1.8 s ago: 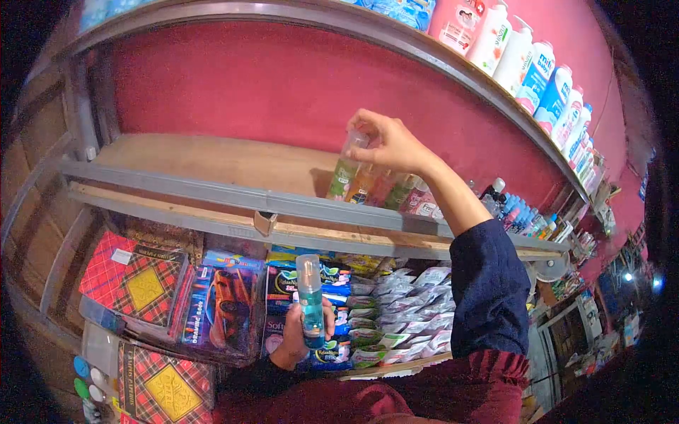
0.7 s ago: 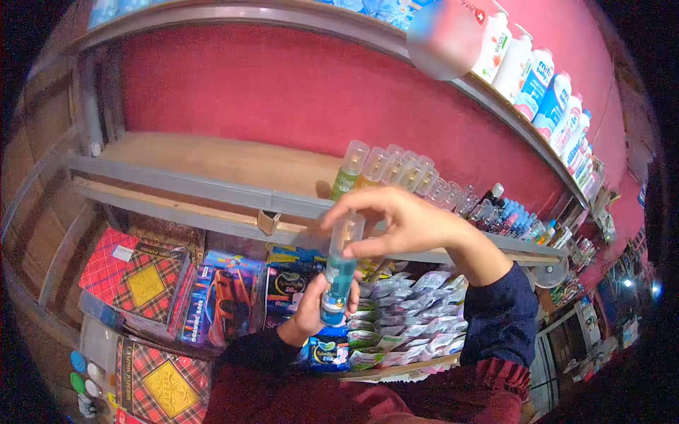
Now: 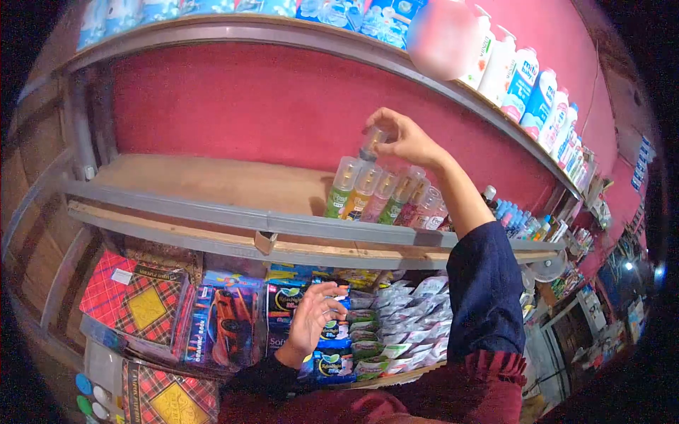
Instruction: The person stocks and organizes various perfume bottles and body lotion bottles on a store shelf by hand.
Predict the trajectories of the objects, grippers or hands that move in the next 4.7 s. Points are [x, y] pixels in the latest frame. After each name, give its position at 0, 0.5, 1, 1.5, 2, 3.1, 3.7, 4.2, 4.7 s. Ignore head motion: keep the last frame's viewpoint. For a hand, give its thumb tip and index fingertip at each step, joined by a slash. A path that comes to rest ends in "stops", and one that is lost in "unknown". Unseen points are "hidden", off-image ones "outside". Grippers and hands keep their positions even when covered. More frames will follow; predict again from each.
teal spray bottle: [370, 147] [368, 151] [321, 177] [319, 187] stops
left hand: [308, 295]/[333, 284] [313, 296]/[336, 286] [314, 295]/[339, 286] [306, 294]/[334, 285] [308, 294]/[334, 285] outside outside unknown
right hand: [376, 149]/[368, 127] [373, 151]/[368, 133] [336, 159]/[319, 136] [335, 177]/[317, 163] [335, 184]/[309, 166] outside outside unknown

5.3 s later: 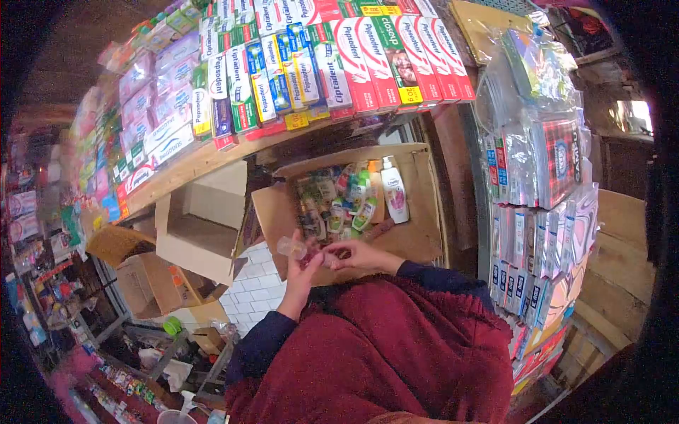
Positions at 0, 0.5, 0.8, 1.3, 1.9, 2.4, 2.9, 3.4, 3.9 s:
magenta spray bottle: [308, 254] [277, 285] [274, 317] [315, 387] outside outside outside outside outside
teal spray bottle: hidden [348, 175] [355, 176] [339, 210] outside outside outside outside outside
left hand: [317, 254]/[302, 235] [288, 283]/[283, 270] [287, 310]/[282, 298] [327, 372]/[316, 365] outside outside outside outside outside
right hand: [333, 268]/[323, 250] [342, 180]/[355, 162] [345, 187]/[362, 162] [334, 225]/[347, 194] outside outside outside unknown

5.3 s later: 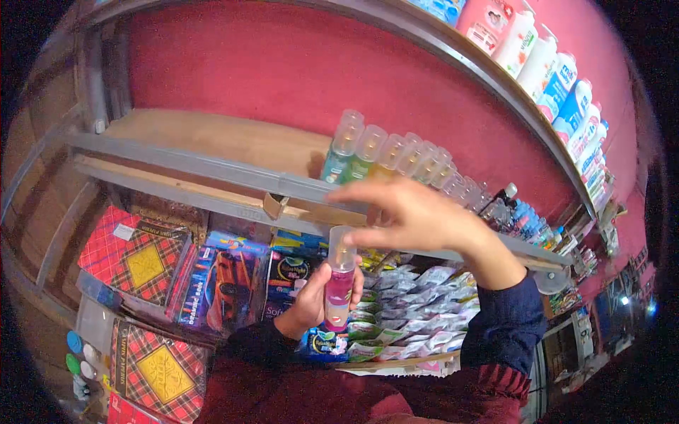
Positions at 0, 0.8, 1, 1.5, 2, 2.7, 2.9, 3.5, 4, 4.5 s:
magenta spray bottle: [339, 280] [408, 97] [389, 110] [367, 128] hidden hidden hidden hidden hidden hidden
left hand: [323, 262]/[359, 265] [332, 278]/[360, 267] [328, 277]/[356, 266] [323, 273]/[355, 264] [331, 273]/[359, 266] [451, 394]/[456, 396] outside outside outside unknown
right hand: [355, 238]/[345, 203] [425, 82]/[428, 64] [392, 106]/[393, 89] [376, 114]/[372, 110] [380, 114]/[375, 109] [485, 417]/[486, 413] outside outside outside unknown

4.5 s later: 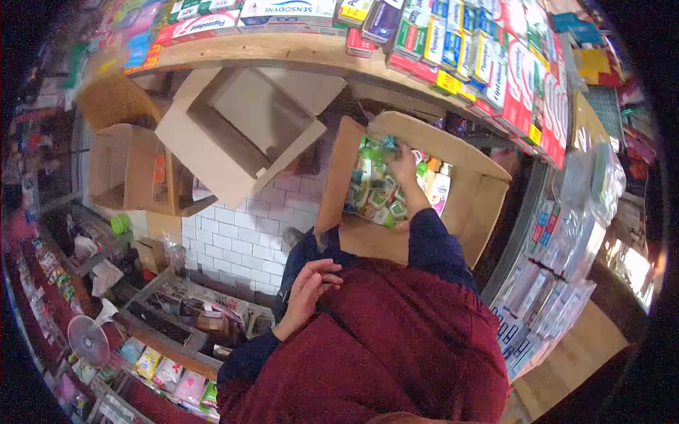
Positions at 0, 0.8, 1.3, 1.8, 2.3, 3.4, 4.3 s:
teal spray bottle: [386, 144] [352, 244] [294, 280] [272, 340] outside outside outside
green spray bottle: hidden hidden [382, 152] [394, 157] outside outside outside
left hand: [316, 274]/[330, 261] [370, 241]/[353, 209] [306, 279]/[300, 266] [287, 334]/[271, 323] outside outside outside
right hand: [389, 155]/[398, 138] [361, 243]/[353, 219] [377, 159]/[387, 149] [385, 171]/[393, 154] outside outside outside

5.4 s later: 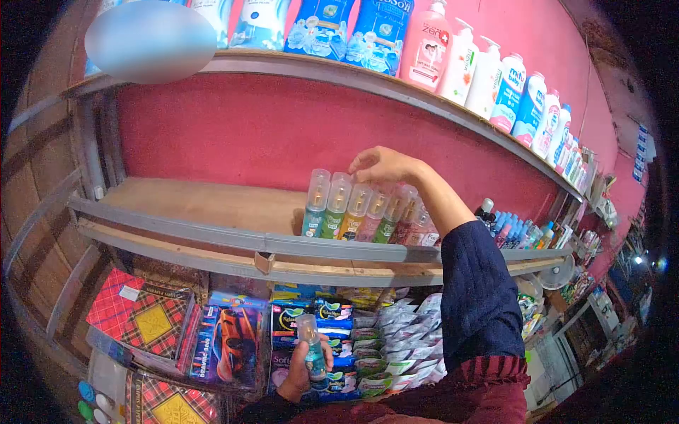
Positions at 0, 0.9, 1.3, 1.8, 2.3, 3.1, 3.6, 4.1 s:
teal spray bottle: [313, 351] [381, 306] [441, 147] [377, 174] [382, 178] [392, 186] hidden hidden
left hand: [302, 341]/[325, 339] [354, 317]/[374, 309] [334, 326]/[351, 316] [322, 326]/[340, 316] [326, 326]/[340, 316] [369, 340]/[380, 332] [497, 423]/[503, 420] unknown
right hand: [356, 180]/[353, 175] [403, 293]/[387, 266] [449, 144]/[455, 118] [376, 176]/[374, 158] [373, 176]/[371, 173] [477, 214]/[475, 200] [533, 419]/[530, 416] unknown

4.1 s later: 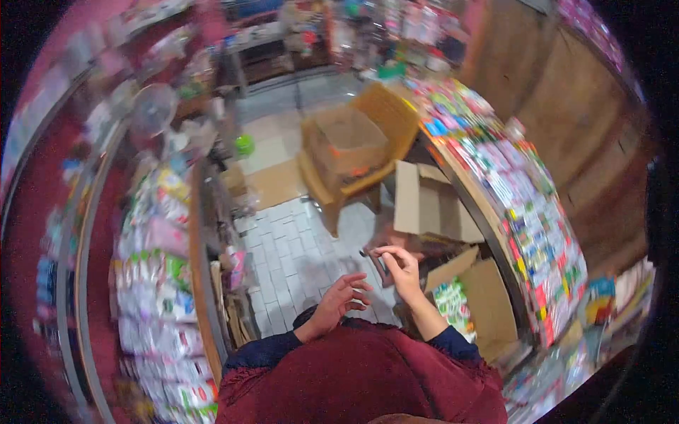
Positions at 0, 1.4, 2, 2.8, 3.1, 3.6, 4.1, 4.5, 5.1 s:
pale pink spray bottle: hidden [433, 344] [408, 328] [369, 301] [354, 317] [324, 326] [256, 334] [208, 357] [209, 402]
teal spray bottle: hidden hidden hidden hidden [443, 289] [463, 275] [213, 356] [143, 378] [134, 410]
left hand: [350, 287]/[364, 276] [476, 276]/[475, 282] [479, 280]/[471, 287] [450, 286]/[445, 278] [435, 285]/[430, 276] [368, 313]/[364, 301] [225, 377]/[229, 363] [189, 387]/[177, 381] [183, 414]/[176, 422]
right hand: [384, 255]/[377, 252] [452, 337]/[449, 339] [441, 331]/[441, 328] [455, 278]/[459, 278] [442, 285]/[447, 284] [472, 269]/[483, 258] [222, 350]/[188, 301] [133, 364]/[107, 347] [115, 393]/[98, 395]

